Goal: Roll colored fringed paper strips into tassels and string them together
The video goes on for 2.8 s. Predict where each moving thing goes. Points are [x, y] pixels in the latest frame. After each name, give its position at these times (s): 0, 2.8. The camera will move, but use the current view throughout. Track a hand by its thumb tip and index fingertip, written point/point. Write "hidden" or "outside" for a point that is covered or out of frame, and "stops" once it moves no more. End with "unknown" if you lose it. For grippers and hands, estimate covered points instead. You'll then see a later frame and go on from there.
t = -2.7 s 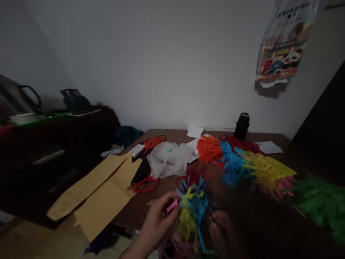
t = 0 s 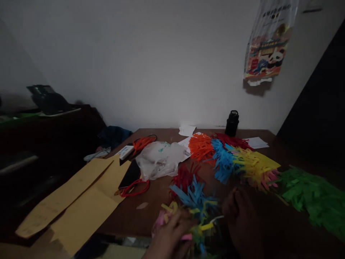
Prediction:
yellow paper tassel: [201, 232] [199, 258]
pink paper tassel: [162, 224] [188, 237]
left hand: [188, 235]/[194, 224] [192, 233]/[189, 230]
right hand: [225, 197]/[225, 203] [195, 230]/[188, 238]

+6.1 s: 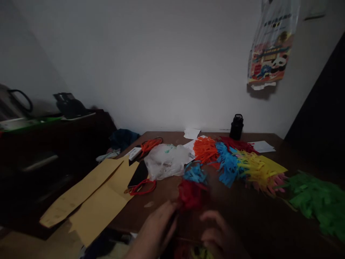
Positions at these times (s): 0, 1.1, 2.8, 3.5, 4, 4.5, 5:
blue paper tassel: [195, 173] [195, 173] [206, 183] [220, 233] [221, 242] [215, 241] [214, 238]
red paper tassel: [190, 195] [192, 256] hidden hidden hidden hidden hidden
left hand: [173, 217]/[181, 208] [192, 229]/[191, 228] [207, 171]/[206, 170] [214, 219]/[211, 216] [214, 225]/[213, 223] [208, 228]/[207, 229] [209, 227]/[205, 228]

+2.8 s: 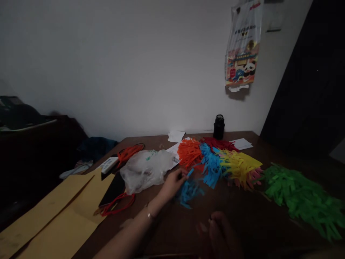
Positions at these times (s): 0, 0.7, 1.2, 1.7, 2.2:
blue paper tassel: [189, 189] [192, 252] outside outside [188, 256]
left hand: [190, 175]/[189, 175] [192, 231]/[191, 227] [193, 238]/[193, 234] [189, 240]/[188, 242] [190, 239]/[187, 240]
right hand: [213, 220]/[208, 226] [203, 225]/[199, 235] [201, 228]/[199, 239] [197, 234]/[193, 243] [200, 228]/[198, 223]

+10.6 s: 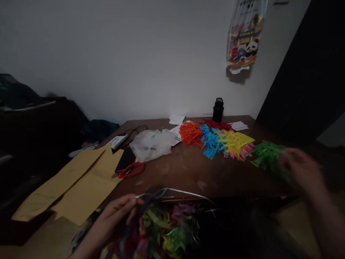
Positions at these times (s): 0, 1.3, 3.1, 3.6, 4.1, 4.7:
red paper tassel: [131, 236] outside hidden hidden hidden hidden
yellow paper tassel: [155, 222] [165, 248] outside hidden hidden hidden
pink paper tassel: [141, 243] outside hidden hidden hidden hidden
white string with tassel garland: [170, 212] [163, 245] outside outside [177, 244] [211, 229]
left hand: [139, 200]/[142, 204] [170, 220]/[165, 234] unknown
right hand: [280, 150]/[276, 159] [244, 174]/[241, 167] [143, 239]/[146, 237] unknown

